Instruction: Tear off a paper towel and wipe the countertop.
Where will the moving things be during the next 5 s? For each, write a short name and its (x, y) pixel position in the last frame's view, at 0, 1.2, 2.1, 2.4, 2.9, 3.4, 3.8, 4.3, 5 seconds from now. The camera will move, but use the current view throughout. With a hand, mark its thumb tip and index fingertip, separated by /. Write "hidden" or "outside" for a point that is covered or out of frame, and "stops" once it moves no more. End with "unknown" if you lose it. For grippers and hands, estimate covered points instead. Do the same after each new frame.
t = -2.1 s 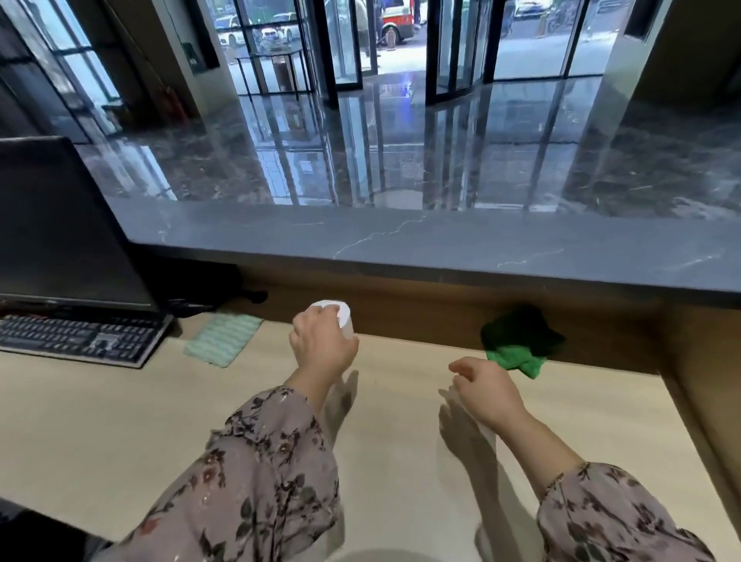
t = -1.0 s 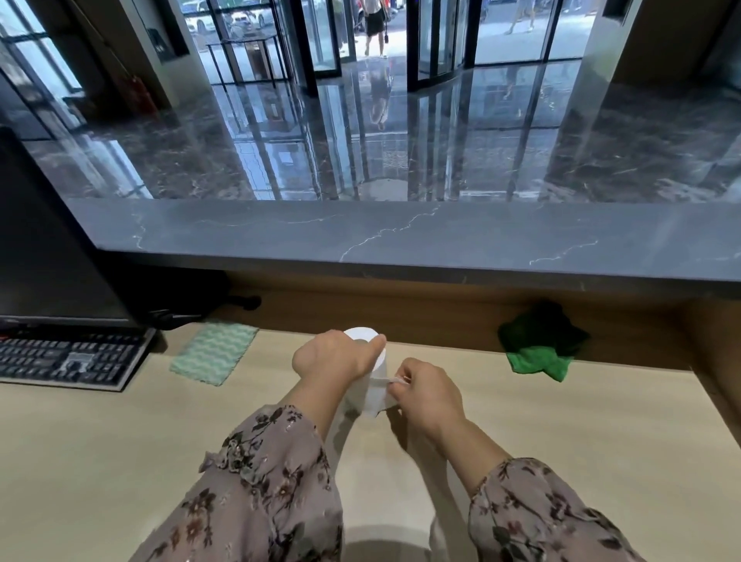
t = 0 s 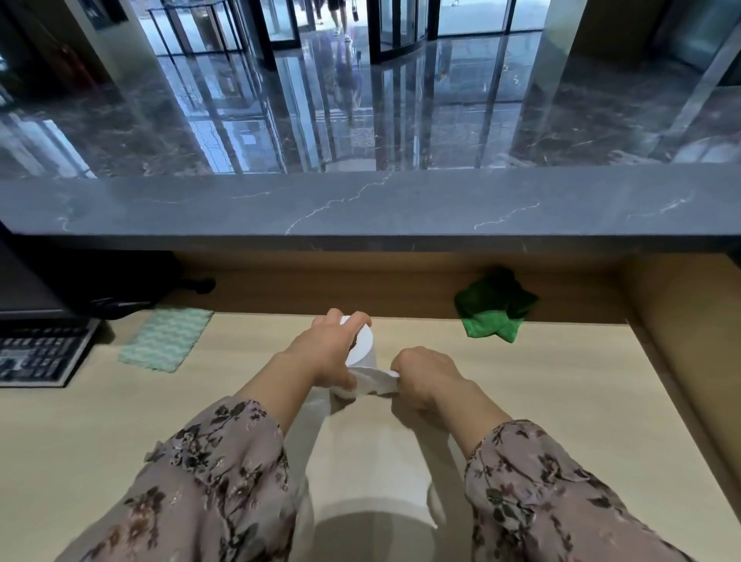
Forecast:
white paper roll: (358, 351) (340, 344) stops
white paper towel sheet: (380, 380) (511, 444) (528, 549) outside outside (494, 507) (515, 493) (609, 448) (587, 411)
left hand: (353, 386)/(366, 324) (425, 404)/(431, 336) (397, 545)/(389, 483) (382, 557)/(377, 482) (366, 549)/(371, 480) (363, 541)/(370, 479) (363, 542)/(373, 479) (363, 554)/(372, 480) (401, 521)/(393, 494)
right hand: (406, 389)/(400, 386) (530, 463)/(509, 437) outside/(477, 501) outside/(405, 530) outside/(666, 525) (447, 515)/(461, 460) (499, 515)/(507, 458) (587, 457)/(619, 426) (568, 424)/(579, 386)

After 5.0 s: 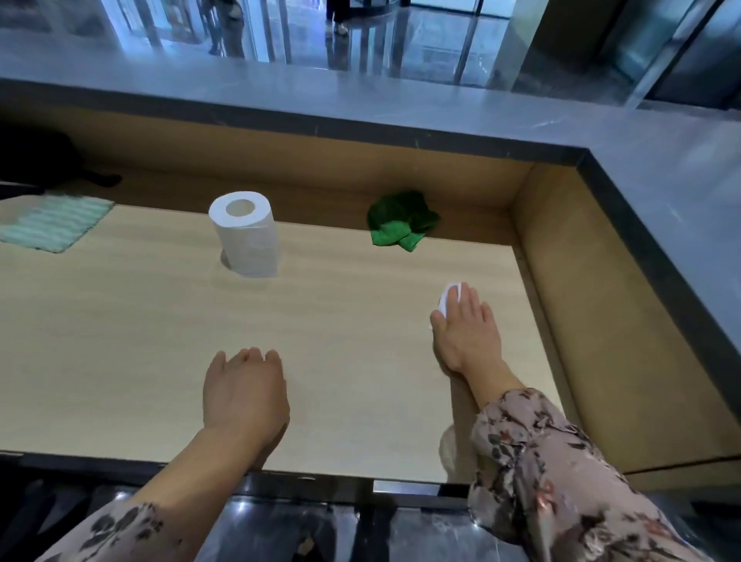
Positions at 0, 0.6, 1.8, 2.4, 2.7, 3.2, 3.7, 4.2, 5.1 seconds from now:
white paper towel sheet: (454, 301) (397, 273) (415, 268) (410, 283) (454, 287) (470, 277) (461, 284) (458, 275) (391, 233)
bright green cloth: (402, 221) (402, 221) (402, 221) (402, 221) (402, 221) (402, 221) (398, 225) (362, 255) (335, 296)
left hand: (274, 375)/(273, 360) (329, 337)/(318, 296) (325, 339)/(319, 297) (323, 339)/(312, 312) (330, 328)/(332, 321) (393, 219)/(380, 206) (391, 207)/(371, 218) (360, 242)/(345, 238) (323, 280)/(310, 275)
right hand: (436, 310)/(452, 283) (379, 281)/(392, 265) (395, 273)/(417, 255) (438, 277)/(439, 280) (490, 292)/(492, 292) (421, 269)/(438, 251) (424, 285)/(437, 281) (421, 281)/(432, 258) (352, 231)/(352, 226)

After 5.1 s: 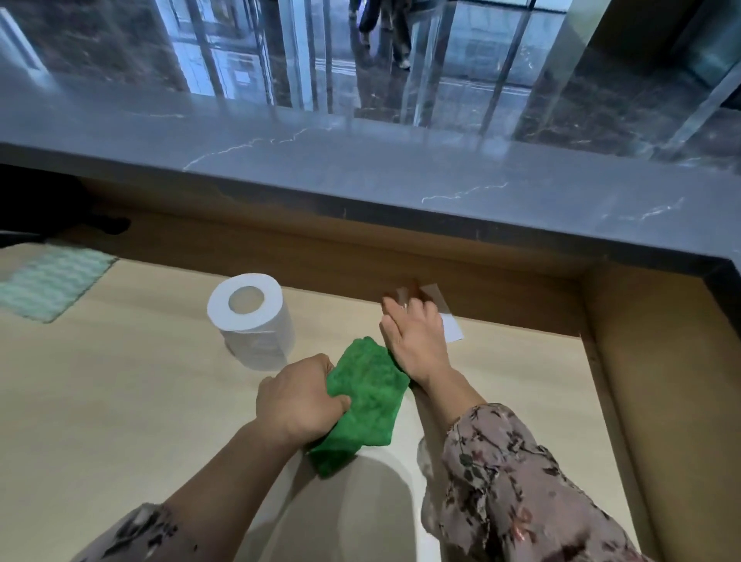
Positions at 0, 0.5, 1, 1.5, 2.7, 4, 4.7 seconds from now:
white paper roll: (252, 322) (252, 322) (252, 322) (252, 322) (252, 322) (252, 322) (194, 320)
white paper towel sheet: (435, 315) (468, 302) (479, 278) (372, 265) (406, 307) (527, 338) (266, 377)
bright green cloth: (361, 402) (363, 401) (364, 398) (363, 399) (357, 370) (433, 293) (433, 293)
left hand: (347, 388)/(332, 377) (349, 384)/(340, 368) (350, 382)/(340, 365) (352, 385)/(340, 365) (359, 341)/(346, 347) (356, 307)/(358, 284) (214, 310)/(182, 256)
right hand: (388, 311)/(387, 298) (440, 321)/(447, 322) (451, 313)/(454, 314) (359, 295)/(366, 303) (394, 346)/(402, 311) (504, 370)/(513, 341) (241, 445)/(268, 409)

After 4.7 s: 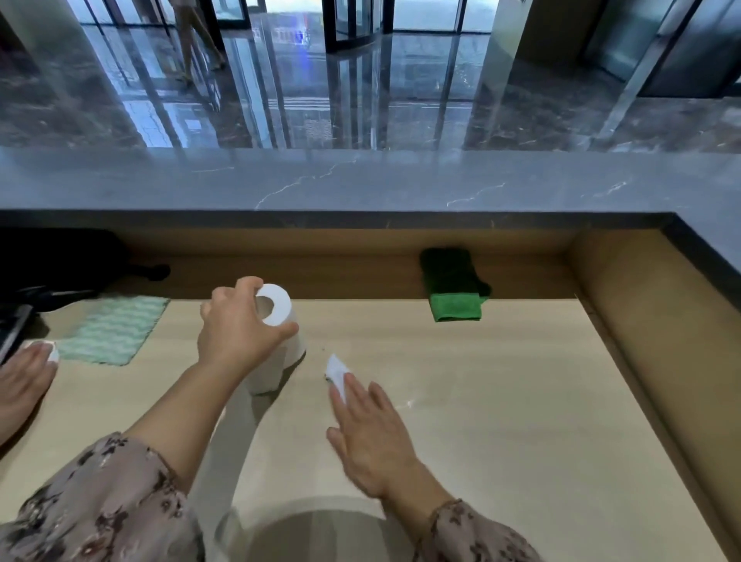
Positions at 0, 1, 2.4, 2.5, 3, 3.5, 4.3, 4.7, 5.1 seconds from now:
white paper roll: (274, 334) (265, 388) (238, 402) (235, 407) (227, 410) (226, 405) stops
white paper towel sheet: (337, 374) (381, 395) (274, 336) (257, 346) (384, 265) (212, 332) (237, 282) (195, 304) (176, 303)
left hand: (296, 320)/(258, 281) (282, 380)/(249, 332) (252, 387)/(209, 346) (245, 393)/(207, 349) (237, 412)/(209, 360) (239, 408)/(207, 355) (240, 399)/(215, 350) (239, 402)/(216, 349) (238, 408)/(215, 353)
right hand: (332, 433)/(341, 403) (348, 415)/(364, 371) (264, 373)/(261, 335) (250, 387)/(239, 350) (377, 290)/(384, 287) (215, 364)/(202, 334) (227, 310)/(236, 308) (209, 327)/(196, 308) (183, 324)/(178, 306)

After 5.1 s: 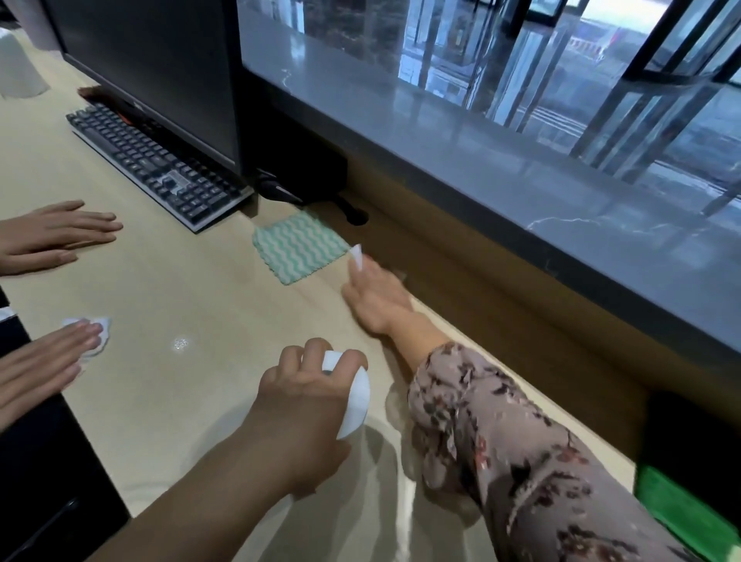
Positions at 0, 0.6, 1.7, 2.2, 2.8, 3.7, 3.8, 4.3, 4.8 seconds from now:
white paper roll: (345, 402) (341, 401) (465, 363) stops
white paper towel sheet: (358, 258) (430, 432) (435, 517) (432, 502) (375, 510) (414, 500) (327, 507) (436, 541) (287, 473)
left hand: (352, 424)/(368, 348) (355, 440)/(372, 359) (437, 412)/(429, 318) (357, 494)/(367, 403) outside/(265, 468) outside outside outside outside
right hand: (351, 283)/(356, 262) (418, 497)/(403, 429) (393, 553)/(384, 536) (418, 526)/(433, 518) (380, 547)/(381, 551) (416, 525)/(424, 530) (327, 558)/(339, 553) (451, 559)/(459, 552) (296, 518)/(303, 511)

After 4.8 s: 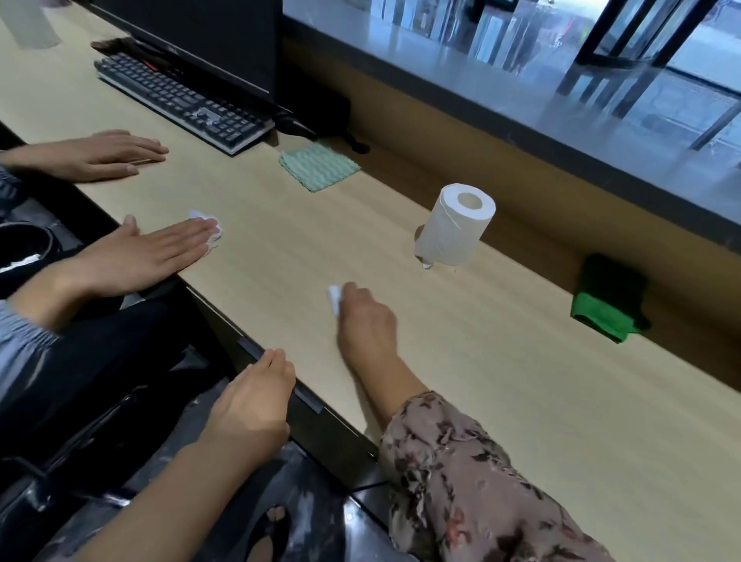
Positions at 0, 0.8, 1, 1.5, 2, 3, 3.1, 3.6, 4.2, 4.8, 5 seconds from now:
white paper towel sheet: (336, 299) (368, 275) (276, 311) (358, 246) (234, 297) (215, 277) (211, 296) (376, 227) (333, 349) (589, 471) (632, 517)
left hand: (274, 404)/(295, 371) (260, 392)/(295, 350) (256, 390)/(292, 355) (255, 369)/(283, 328) (252, 364)/(287, 330) (250, 368)/(287, 329) (249, 370)/(285, 332) (249, 370)/(286, 332) (280, 371)/(290, 367) (420, 406)/(433, 400) (454, 399)/(459, 401)
right hand: (344, 332)/(350, 319) (384, 288)/(383, 282) (307, 346)/(302, 323) (368, 245)/(373, 247) (247, 296)/(253, 292) (227, 274)/(231, 271) (219, 290)/(226, 287) (389, 238)/(388, 230) (334, 392)/(345, 370) (581, 510)/(597, 502) (665, 520)/(652, 533)

